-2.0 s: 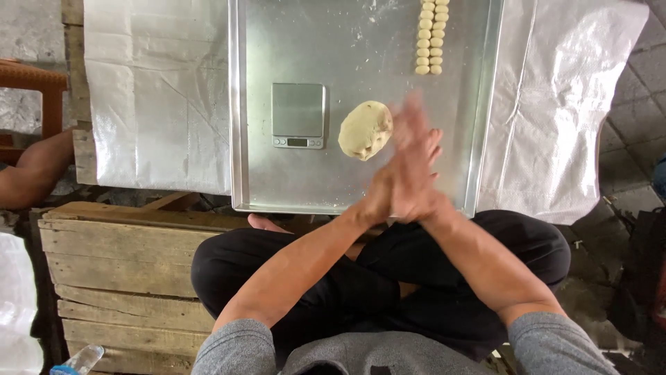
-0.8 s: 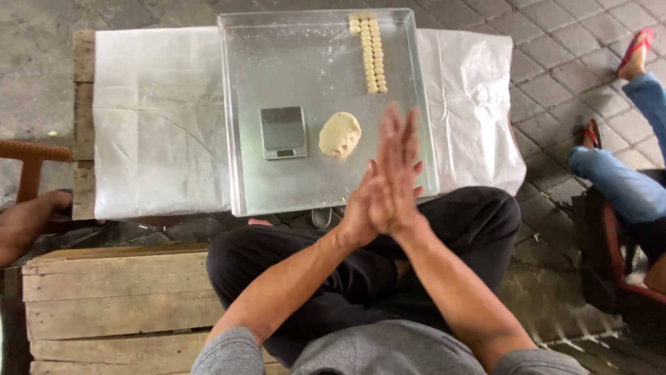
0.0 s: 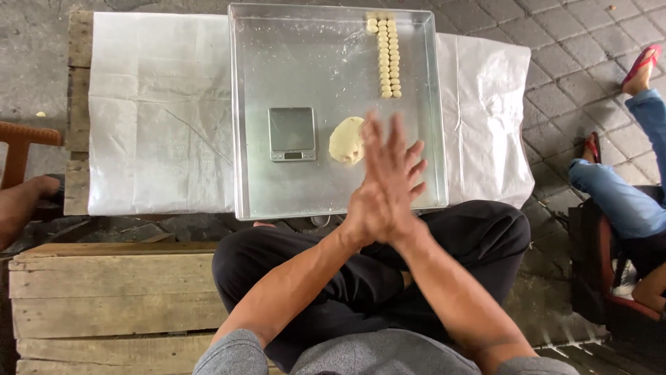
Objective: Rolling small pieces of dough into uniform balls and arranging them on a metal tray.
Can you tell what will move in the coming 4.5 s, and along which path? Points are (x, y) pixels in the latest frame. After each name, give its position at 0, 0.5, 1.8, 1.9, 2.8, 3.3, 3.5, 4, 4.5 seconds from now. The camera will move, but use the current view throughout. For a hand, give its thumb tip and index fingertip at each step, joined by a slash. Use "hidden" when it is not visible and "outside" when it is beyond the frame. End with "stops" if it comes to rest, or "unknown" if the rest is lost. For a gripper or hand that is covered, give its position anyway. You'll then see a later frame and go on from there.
left hand: (379, 175)/(406, 143) (372, 169)/(390, 150) (351, 143)/(378, 116) (353, 145)/(381, 120) (373, 159)/(396, 136) (380, 148)/(404, 133) (336, 162)/(378, 116) (349, 158)/(378, 120) (358, 148)/(381, 134)
right hand: (362, 197)/(369, 136) (378, 172)/(381, 119) (391, 178)/(401, 117) (383, 166)/(395, 109) (381, 171)/(391, 111) (379, 168)/(391, 109) (338, 215)/(350, 148) (361, 192)/(365, 133) (386, 168)/(384, 112)

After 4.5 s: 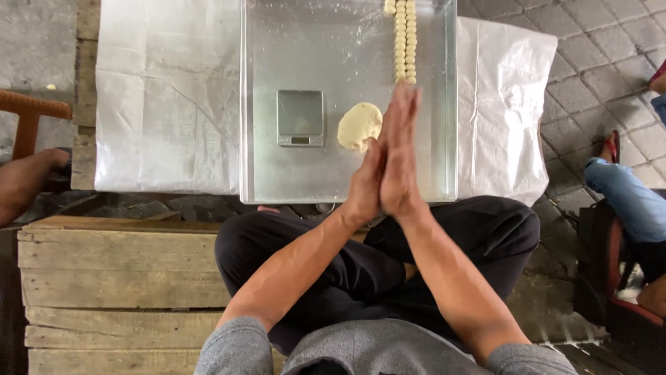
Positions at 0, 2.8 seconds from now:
left hand: (368, 138)/(392, 124) (395, 117)/(392, 121)

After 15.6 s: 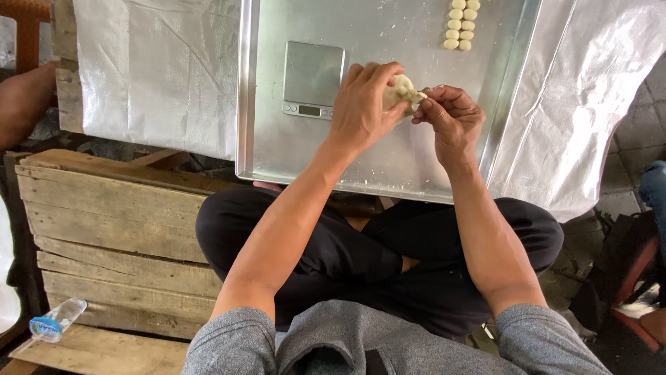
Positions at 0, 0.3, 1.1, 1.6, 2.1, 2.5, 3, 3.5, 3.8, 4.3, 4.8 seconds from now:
left hand: (406, 107)/(401, 72) (405, 85)/(405, 82) (393, 81)/(393, 75) (423, 107)/(433, 76) (425, 101)/(420, 98) (421, 96)/(419, 99) (422, 100)/(427, 84) (432, 106)/(432, 91) (426, 102)/(429, 87) (428, 100)/(430, 86) (426, 97)/(432, 102)
right hand: (424, 102)/(427, 94) (427, 98)/(422, 99) (417, 103)/(421, 93) (428, 100)/(431, 97) (420, 111)/(425, 100) (420, 112)/(429, 92) (426, 106)/(428, 101) (428, 104)/(433, 97) (423, 105)/(429, 96) (430, 105)/(432, 98) (416, 109)/(431, 109)

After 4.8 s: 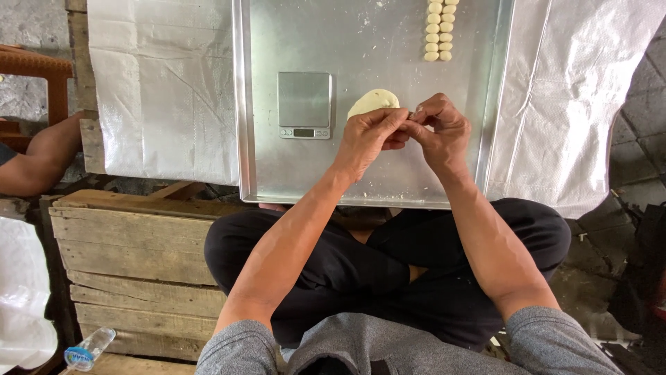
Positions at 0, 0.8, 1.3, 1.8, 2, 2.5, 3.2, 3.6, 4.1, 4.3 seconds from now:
left hand: (405, 110)/(412, 114) (408, 161)/(439, 151) (395, 169)/(454, 164) (362, 160)/(429, 139) (320, 256)/(338, 176) (362, 173)/(408, 109) (341, 231)/(353, 143) (368, 181)/(411, 140) (360, 154)/(401, 110) (366, 147)/(415, 114)
right hand: (400, 122)/(415, 120) (408, 199)/(435, 115) (396, 222)/(438, 130) (391, 207)/(435, 119) (354, 233)/(377, 149) (321, 257)/(327, 168) (367, 210)/(387, 124) (386, 191)/(405, 108) (377, 190)/(397, 115) (394, 173)/(416, 101)

